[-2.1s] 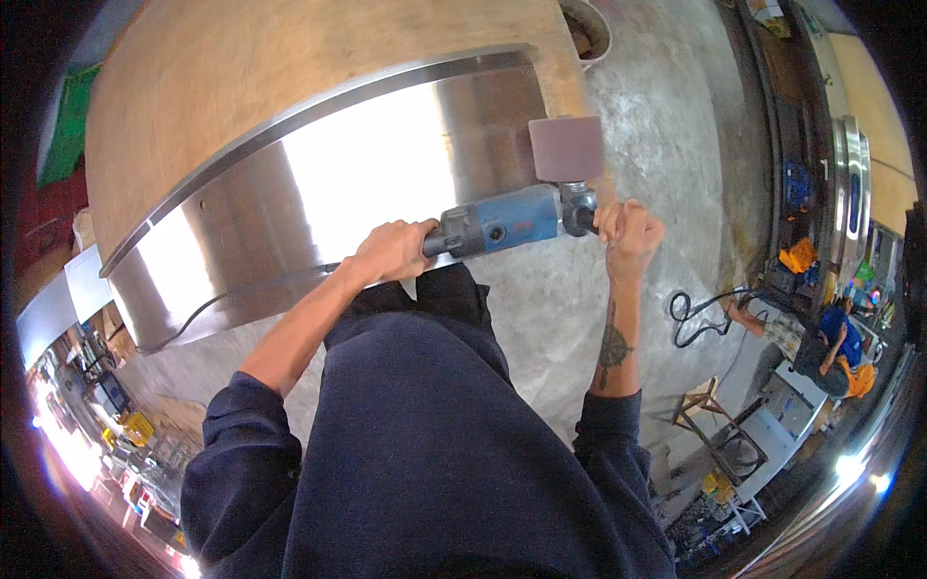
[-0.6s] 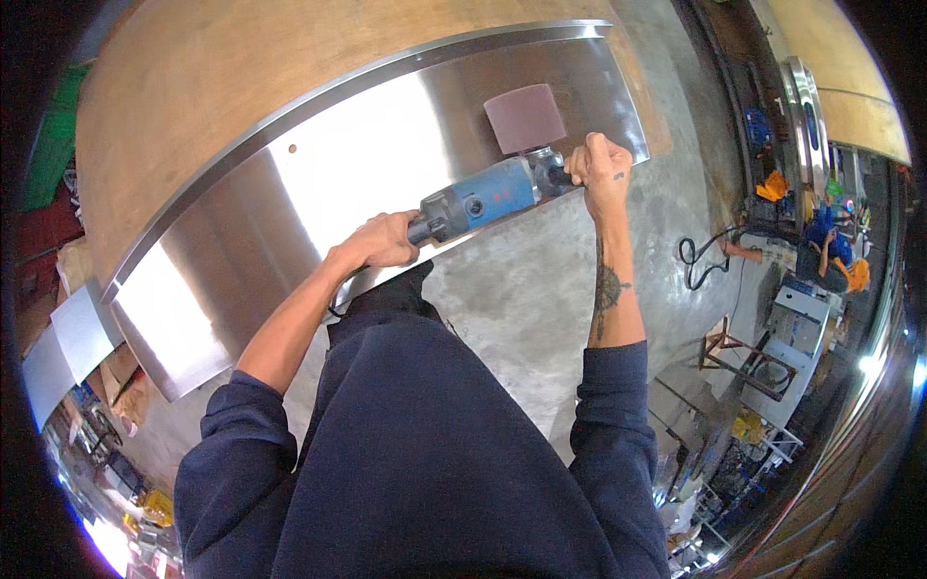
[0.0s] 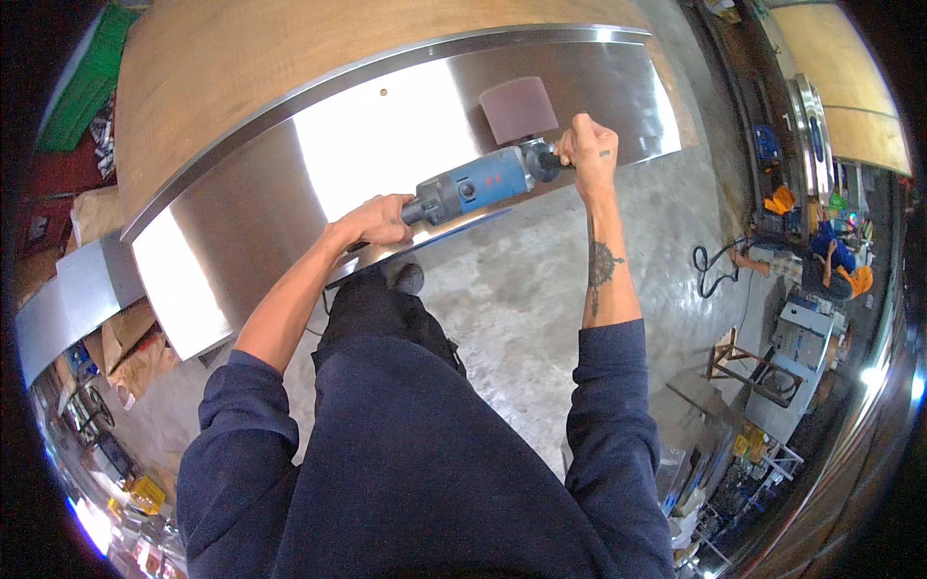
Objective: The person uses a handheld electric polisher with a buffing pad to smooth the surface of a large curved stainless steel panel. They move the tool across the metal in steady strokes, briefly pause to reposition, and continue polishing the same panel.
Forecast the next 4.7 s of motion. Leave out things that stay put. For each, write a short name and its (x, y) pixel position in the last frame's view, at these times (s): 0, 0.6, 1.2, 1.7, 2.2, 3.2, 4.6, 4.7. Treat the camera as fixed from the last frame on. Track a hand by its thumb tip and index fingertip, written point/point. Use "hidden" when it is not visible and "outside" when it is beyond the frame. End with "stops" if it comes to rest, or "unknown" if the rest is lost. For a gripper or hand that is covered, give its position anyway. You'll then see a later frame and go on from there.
blue electric polisher with maroon buffing drum: (488, 179) (481, 184) (418, 210) (337, 250) (260, 290) (161, 370) (184, 295) (192, 282)
left hand: (403, 239)/(406, 208) (393, 246)/(407, 214) (336, 272)/(357, 241) (284, 309)/(293, 279) (227, 336)/(232, 305) (163, 418)/(161, 398) (157, 346)/(160, 320) (163, 335)/(167, 308)
right hand: (572, 116)/(565, 147) (580, 118)/(574, 153) (537, 139)/(525, 181) (418, 184)/(416, 232) (291, 251)/(293, 294) (127, 362)/(146, 377) (174, 253)/(188, 281) (187, 235)/(201, 270)

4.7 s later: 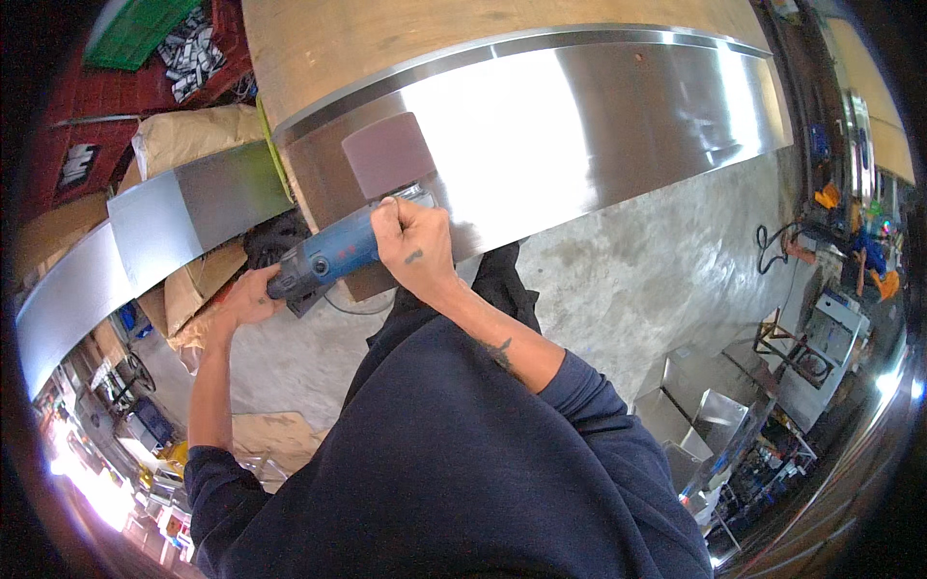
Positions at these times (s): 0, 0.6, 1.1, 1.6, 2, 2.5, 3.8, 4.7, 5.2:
blue electric polisher with maroon buffing drum: (342, 246) (446, 194) (552, 155) (639, 144) (684, 136) (710, 131) (772, 114) (762, 114) (751, 115)
left hand: (281, 301)/(284, 273) (350, 259)/(352, 235) (439, 212)/(443, 184) (541, 189)/(541, 166) (612, 172)/(604, 151) (649, 167)/(639, 150) (731, 137)/(721, 118) (718, 139)/(710, 120) (704, 141)/(695, 123)
right hand: (382, 201)/(392, 236) (529, 141)/(532, 174) (635, 112)/(627, 140) (705, 121)/(700, 144) (739, 122)/(736, 143) (757, 121)/(757, 139) (811, 111)/(809, 127) (800, 106)/(801, 124) (791, 107)/(792, 125)

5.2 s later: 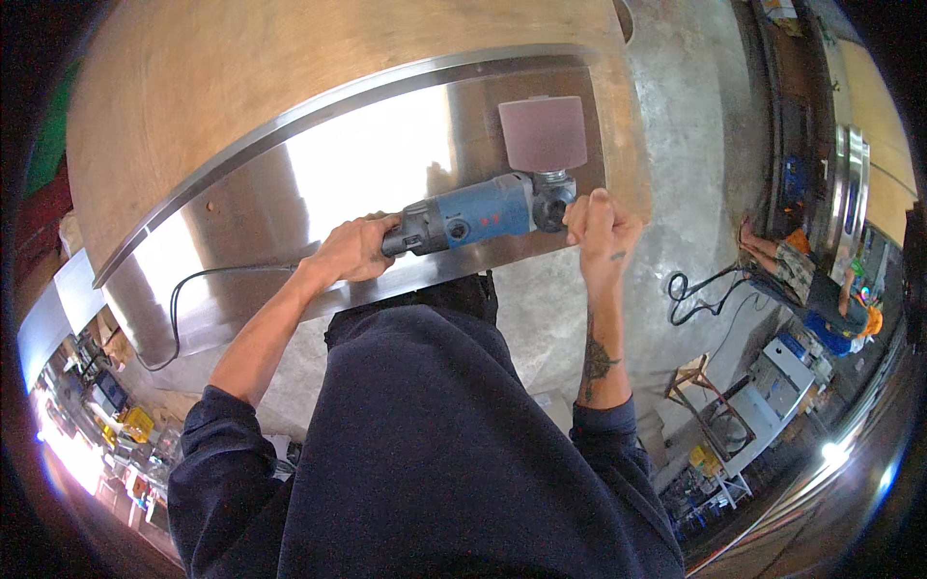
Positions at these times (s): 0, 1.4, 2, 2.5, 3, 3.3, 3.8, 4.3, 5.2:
blue electric polisher with maroon buffing drum: (484, 211) (378, 232) (328, 264) (244, 298) (195, 319) (175, 333) (144, 347) (129, 358) (123, 348)
left hand: (383, 261)/(396, 224) (310, 263)/(326, 228) (272, 289)/(287, 258) (221, 319)/(232, 285) (183, 332)/(196, 303) (171, 341)/(178, 318) (145, 358)/(147, 337) (129, 372)/(127, 355) (125, 361)/(123, 345)
right hand: (600, 189)/(585, 230) (488, 184)/(478, 226) (409, 219)/(404, 261) (275, 277)/(279, 310) (199, 309)/(206, 334) (168, 329)/(177, 350) (132, 343)/(141, 360) (111, 360)/(122, 370) (102, 351)/(114, 359)

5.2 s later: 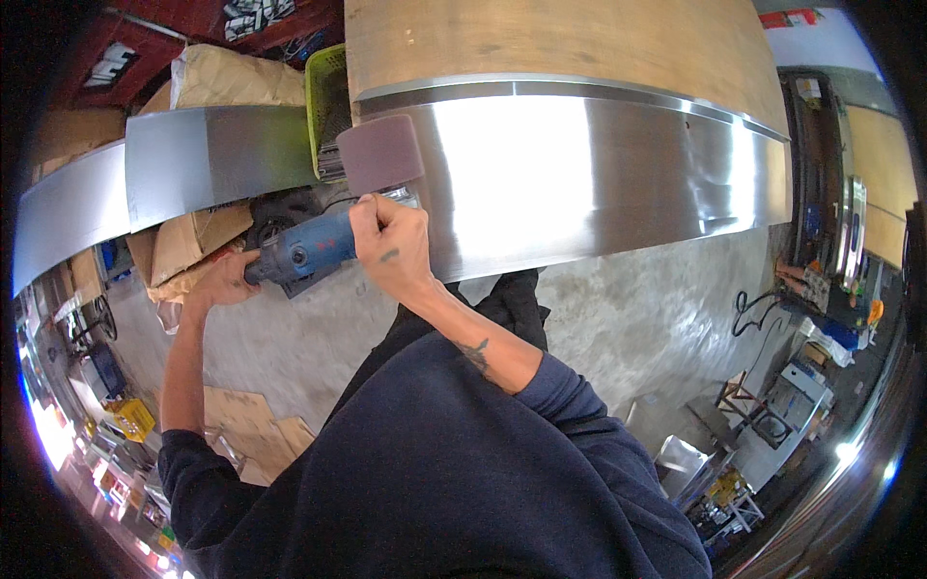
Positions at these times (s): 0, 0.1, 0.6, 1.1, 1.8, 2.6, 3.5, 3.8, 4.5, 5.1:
blue electric polisher with maroon buffing drum: (322, 242) (331, 233) (424, 200) (550, 181) (667, 181) (733, 189) (771, 185) (783, 184) (776, 176) (769, 175)
left hand: (256, 288)/(259, 261) (260, 282)/(264, 253) (323, 246)/(330, 220) (436, 216)/(441, 194) (582, 194)/(582, 177) (683, 204)/(674, 185) (733, 197)/(727, 179) (746, 194)/(740, 179) (740, 188)/(732, 173) (728, 190)/(723, 177)
right hand: (362, 197)/(370, 230) (378, 191)/(381, 220) (509, 159)/(502, 191) (635, 144)/(622, 170) (726, 164)/(718, 184) (772, 187)/(766, 199) (802, 189)/(799, 199) (815, 187)/(812, 199) (810, 176)/(807, 190) (803, 168)/(802, 183)

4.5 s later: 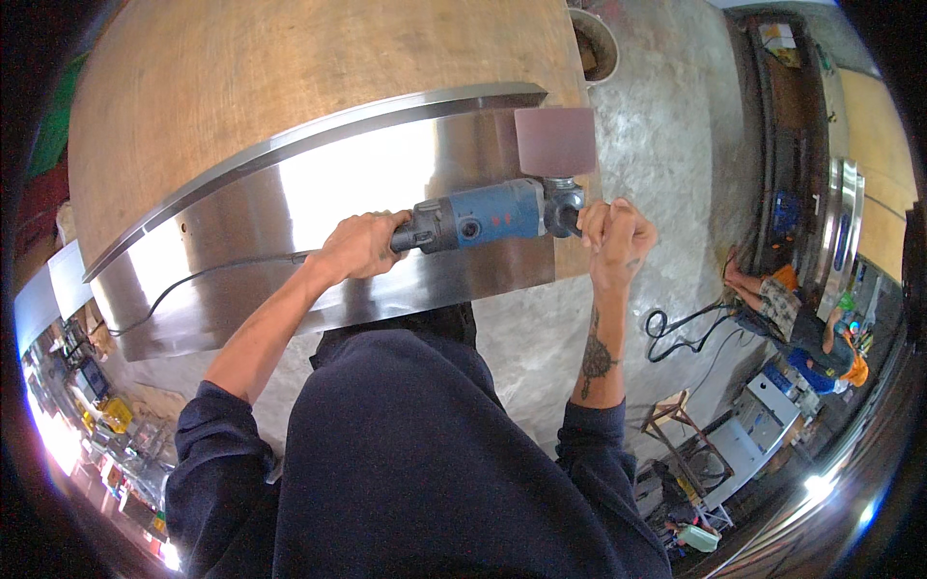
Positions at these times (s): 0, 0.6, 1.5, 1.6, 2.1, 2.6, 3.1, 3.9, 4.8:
blue electric polisher with maroon buffing drum: (497, 213) (462, 218) (386, 240) (390, 246) (406, 284) (394, 305) (336, 322) (256, 332) (195, 353)
left hand: (398, 255)/(401, 223) (367, 264)/(382, 233) (320, 267)/(342, 240) (323, 272)/(347, 243) (337, 299)/(359, 269) (330, 319)/(348, 283) (286, 330)/(312, 304) (230, 337)/(246, 313) (185, 359)/(186, 331)
right hand: (622, 198)/(605, 237) (580, 182)/(567, 226) (496, 204)/(482, 246) (499, 211)/(485, 252) (508, 254)/(496, 285) (485, 278)/(474, 308) (408, 306)/(404, 334) (278, 324)/(285, 345) (192, 352)/(202, 366)

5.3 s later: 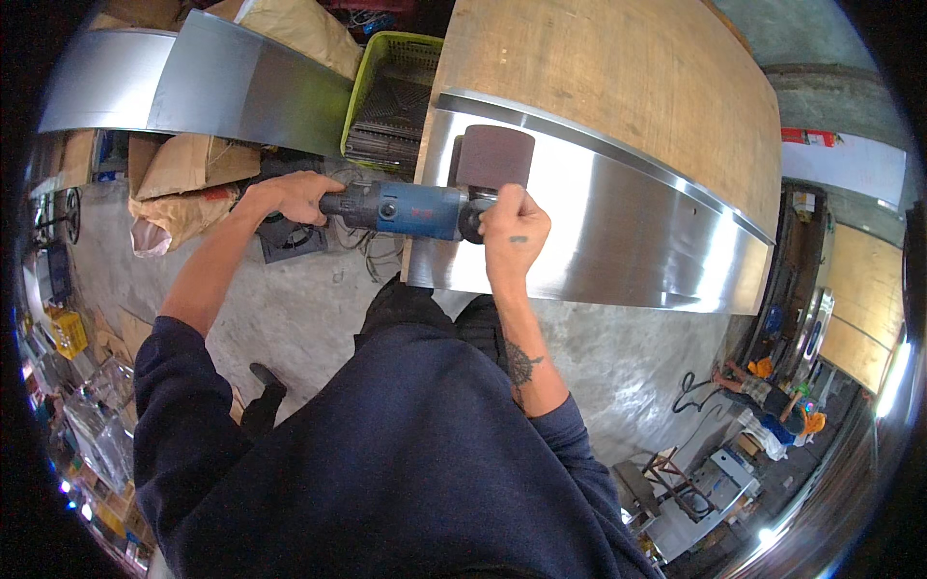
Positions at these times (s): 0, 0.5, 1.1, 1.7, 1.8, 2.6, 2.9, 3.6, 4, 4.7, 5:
blue electric polisher with maroon buffing drum: (416, 210) (334, 199) (361, 364) (443, 429) (433, 433) (511, 427) (535, 429) (503, 444) (486, 419) (558, 385) (608, 375)
left hand: (320, 224)/(339, 196) (245, 223)/(255, 188) (287, 393)/(291, 367) (370, 386)/(389, 366) (367, 381)/(387, 364) (457, 360)/(474, 355) (477, 357)/(493, 349) (437, 312)/(445, 303) (317, 375)/(319, 381) (443, 298)/(442, 296) (509, 274)/(507, 272)
right hand: (508, 187)/(493, 219) (405, 161)/(402, 193) (413, 357)/(411, 379) (529, 457)/(507, 469) (515, 465)/(491, 475) (562, 467)/(545, 468) (586, 492)/(589, 485) (542, 441)/(534, 443) (532, 427)/(522, 432) (593, 402)/(589, 405) (638, 392)/(635, 395)

